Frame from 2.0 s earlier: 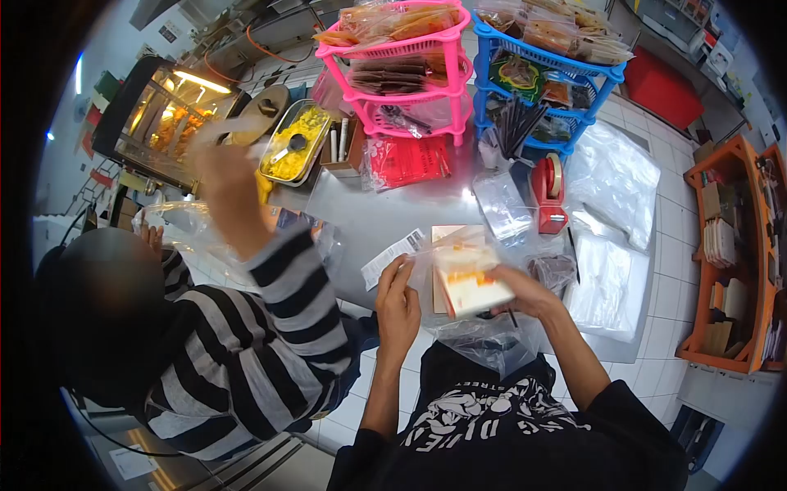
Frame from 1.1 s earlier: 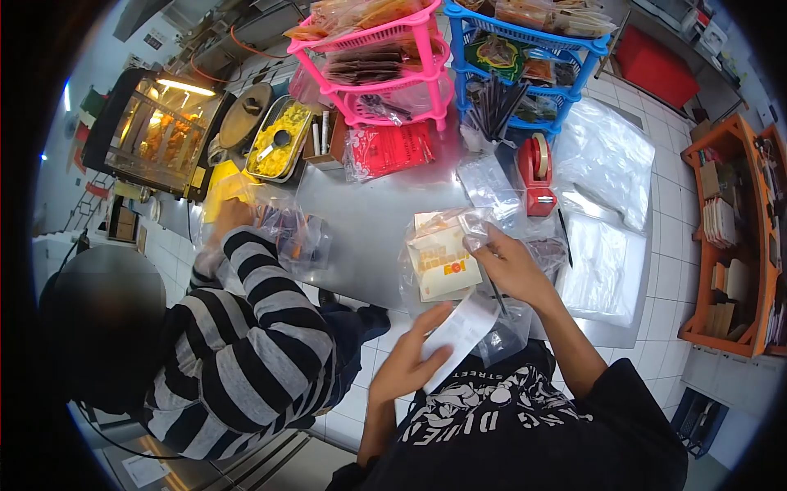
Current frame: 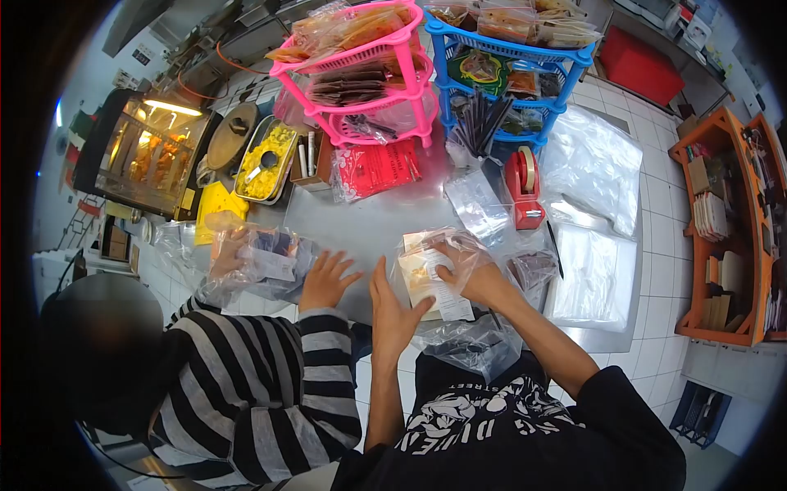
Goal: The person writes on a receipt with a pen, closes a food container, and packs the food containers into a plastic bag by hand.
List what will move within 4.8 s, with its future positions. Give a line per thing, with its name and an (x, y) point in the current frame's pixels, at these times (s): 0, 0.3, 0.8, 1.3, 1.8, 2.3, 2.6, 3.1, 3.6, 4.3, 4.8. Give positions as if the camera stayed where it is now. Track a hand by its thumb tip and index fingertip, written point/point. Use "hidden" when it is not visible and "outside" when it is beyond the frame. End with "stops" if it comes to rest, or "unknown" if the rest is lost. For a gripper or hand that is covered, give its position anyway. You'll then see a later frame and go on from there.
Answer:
white paper receipt: (448, 286) (445, 278) (439, 272) (430, 264) (440, 259) (441, 259) (433, 261) (424, 260) (430, 261) (433, 250) (442, 261)
clear plastic carrier bag: (453, 295) (450, 285) (445, 275) (442, 267) (442, 268) (441, 268) (441, 269) (440, 270) (441, 271) (450, 275) (459, 287)
left hand: (426, 297)/(383, 258) (417, 292)/(392, 261) (413, 289)/(395, 264) (411, 284)/(398, 263) (411, 290)/(397, 268) (413, 295)/(399, 271) (413, 293)/(399, 270) (413, 295)/(400, 271) (412, 293)/(398, 270) (408, 303)/(397, 278) (435, 278)/(432, 273)
right hand: (440, 270)/(436, 244) (433, 249)/(432, 231) (430, 247)/(433, 226) (426, 246)/(432, 226) (430, 249)/(426, 230) (428, 254)/(417, 233) (426, 260)/(421, 236) (425, 247)/(423, 235) (428, 235)/(432, 230) (447, 271)/(452, 243) (501, 330)/(476, 309)

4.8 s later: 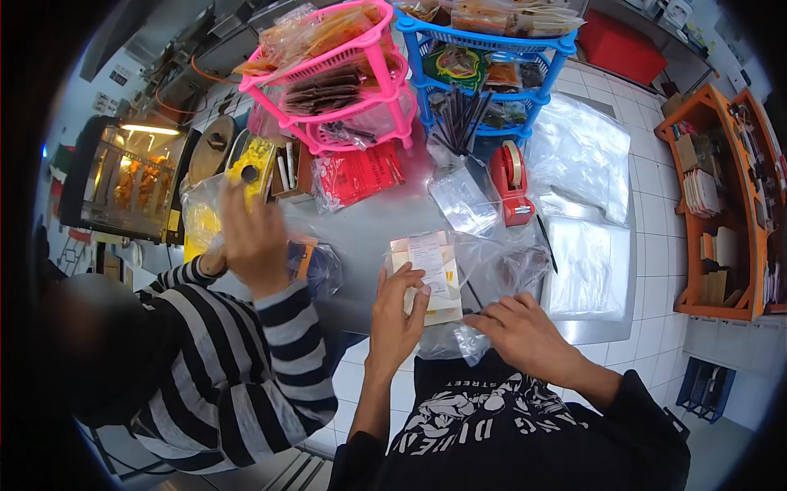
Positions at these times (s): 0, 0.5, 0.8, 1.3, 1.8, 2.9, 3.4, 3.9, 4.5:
cream and orange food box: (427, 282) (427, 282) (427, 282) (427, 282) (413, 281) (394, 303) (401, 315) (395, 307) (390, 311)
cream and orange food box: (421, 242) (421, 242) (421, 242) (421, 242) (422, 243) (420, 278) (422, 275) (429, 283) (434, 291)
white paper receipt: (430, 273) (432, 274) (432, 274) (432, 274) hidden (421, 281) (429, 273) (443, 274) (447, 285)
clear plastic carrier bag: (450, 297) (432, 296) (434, 295) (421, 291) (408, 291) (404, 314) (412, 318) (411, 310) (414, 311)
left hand: (425, 289)/(422, 284) (428, 307)/(418, 282) (426, 289)/(421, 274) (406, 276)/(411, 266) (366, 327)/(356, 294) (411, 345)/(400, 317) (408, 317)/(394, 296) (408, 308)/(390, 288) (412, 308)/(395, 288)
right hand: (497, 337)/(469, 319) (453, 308)/(445, 274) (454, 300)/(457, 299) (455, 329)/(454, 240) (405, 289)/(404, 272) (394, 353)/(389, 329) (450, 338)/(406, 280) (407, 351)/(381, 294) (401, 330)/(391, 329)

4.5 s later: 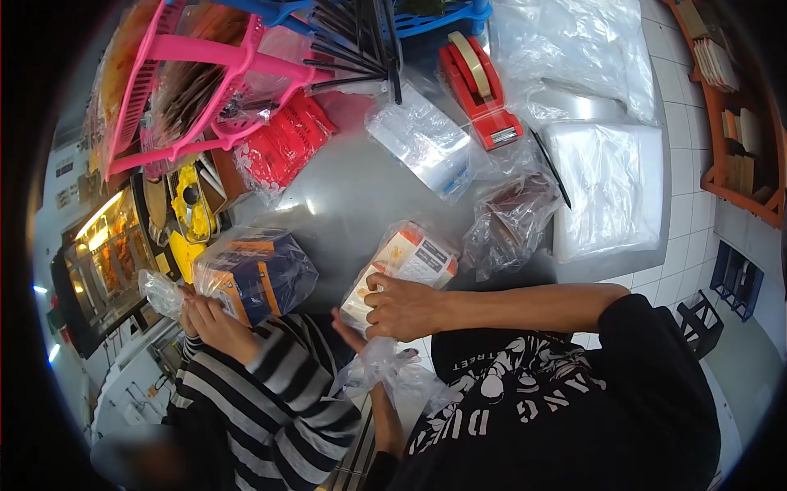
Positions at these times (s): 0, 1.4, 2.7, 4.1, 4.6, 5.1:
cream and orange food box: (375, 292) (387, 296) (404, 413) (363, 378) (371, 368) (367, 289)
cream and orange food box: (416, 257) (423, 268) (475, 418) hidden (403, 384) (421, 299)
white paper receipt: (421, 266) (416, 286) (455, 432) (337, 364) (368, 328) (392, 301)
clear plastic carrier bag: (391, 307) (387, 307) (412, 421) (388, 397) (364, 374) (383, 296)
left hand: (384, 314)/(361, 288) (386, 323)/(366, 297) (406, 434)/(397, 428) (395, 386)/(387, 375) (369, 376)/(372, 364) (377, 295)/(372, 287)
right hand: (384, 330)/(374, 331) (344, 379)/(339, 364) (336, 349)/(346, 296) (421, 387)/(395, 325) (385, 325)/(382, 264) (338, 147)/(341, 133)

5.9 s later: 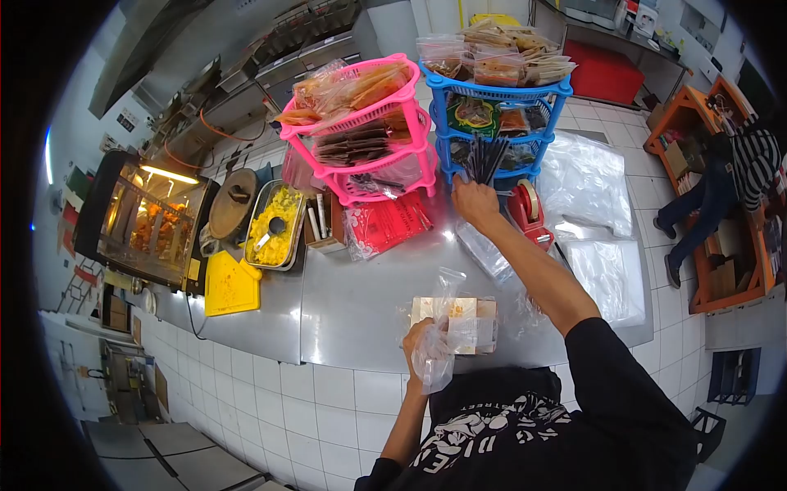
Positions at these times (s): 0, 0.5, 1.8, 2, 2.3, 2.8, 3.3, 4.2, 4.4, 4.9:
cream and orange food box: (441, 324) (450, 319) (466, 316) (463, 310) stops
cream and orange food box: (484, 325) (486, 311) (503, 309) (505, 301) stops
white paper receipt: (464, 331) (466, 324) (499, 319) (514, 309) stops
left hand: (444, 320)/(440, 335) (440, 314)/(441, 326) (452, 313)/(440, 322) (450, 316)/(445, 324) (452, 318)/(445, 314) (449, 322)/(444, 316) (447, 323)/(445, 318) (447, 323)/(446, 318) (449, 325)/(445, 320) (455, 331)/(451, 323)
right hand: (456, 190)/(459, 183) (503, 300)/(504, 297) (472, 352)/(475, 346) (467, 352)/(470, 348) (464, 328)/(464, 326) (464, 319)/(459, 316) (463, 321)/(472, 311) (461, 322)/(467, 313) (458, 324)/(460, 316) (469, 327)/(469, 319)

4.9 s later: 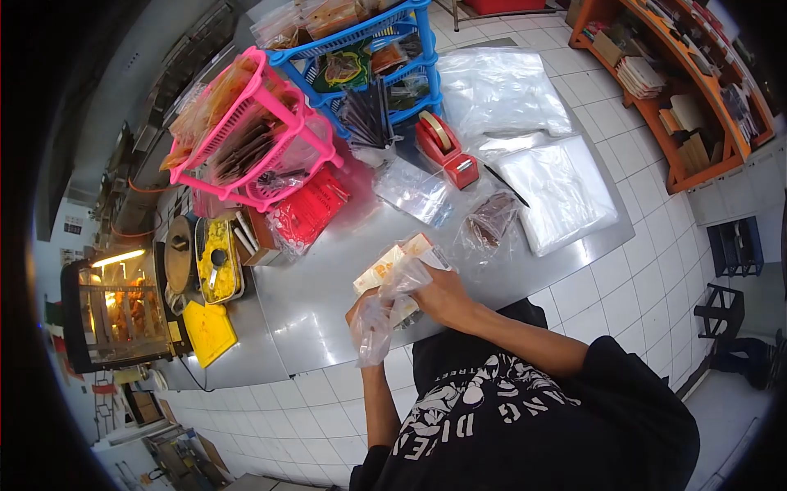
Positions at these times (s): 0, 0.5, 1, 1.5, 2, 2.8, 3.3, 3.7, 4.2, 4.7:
clear plastic carrier bag: (392, 291) (388, 296) (389, 295) (393, 295) (377, 299) (367, 295) stops
bagged cup of brown drink: (491, 221) (491, 221) (491, 221) (491, 221) (492, 219) (486, 284) (484, 273) stops
left hand: (392, 301)/(387, 293) (391, 299)/(386, 292) (396, 299)/(387, 294) (397, 302)/(387, 298) (359, 319)/(346, 293) (467, 265)/(443, 239) (463, 286)/(456, 271) (481, 282)/(465, 249) (489, 267)/(473, 225) (480, 264)/(465, 236)
right hand: (408, 290)/(405, 282) (414, 295)/(413, 291) (407, 294)/(410, 288) (407, 297)/(404, 291) (485, 269)/(476, 261) (503, 289)/(494, 278) (522, 264)/(515, 254) (513, 267)/(506, 256) (496, 267)/(487, 258) (490, 265)/(487, 254)

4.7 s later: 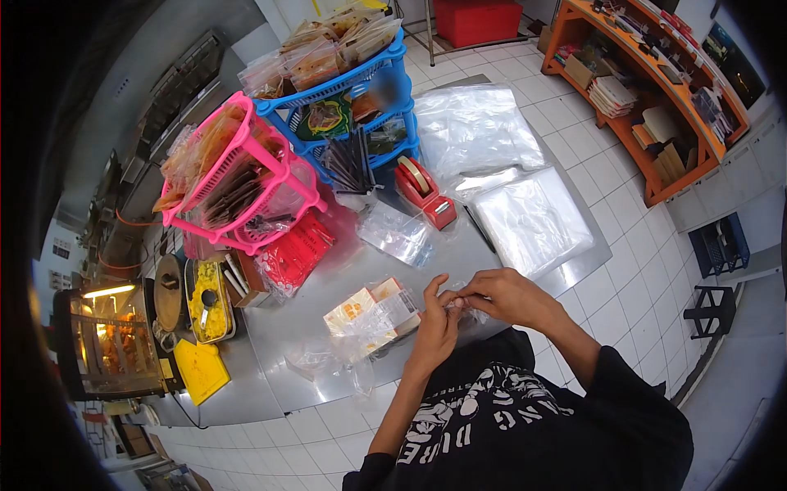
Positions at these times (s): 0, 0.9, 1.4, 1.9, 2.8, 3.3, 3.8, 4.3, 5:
cream and orange food box: (398, 303) (398, 303) (398, 303) (398, 303) (398, 303) (398, 303) (398, 303) (398, 303) (373, 315)
bagged cup of brown drink: (465, 312) (457, 310) (455, 315) (458, 306) (458, 310) (438, 340) (367, 402) (349, 402) (371, 373)
left hand: (461, 301)/(445, 277) (457, 298)/(450, 296) (462, 319)/(461, 309) (463, 340)/(461, 335) (455, 315)/(449, 301) (452, 337)/(443, 320) (405, 401)/(388, 402) (375, 390)/(311, 392) (346, 356)/(341, 343)
right hand: (469, 302)/(466, 292) (462, 309)/(467, 302) (467, 307)/(457, 303) (474, 271)/(475, 271) (471, 289)/(469, 282) (458, 349)/(441, 320) (405, 399)/(373, 389) (355, 377)/(344, 369) (365, 335)/(343, 320)

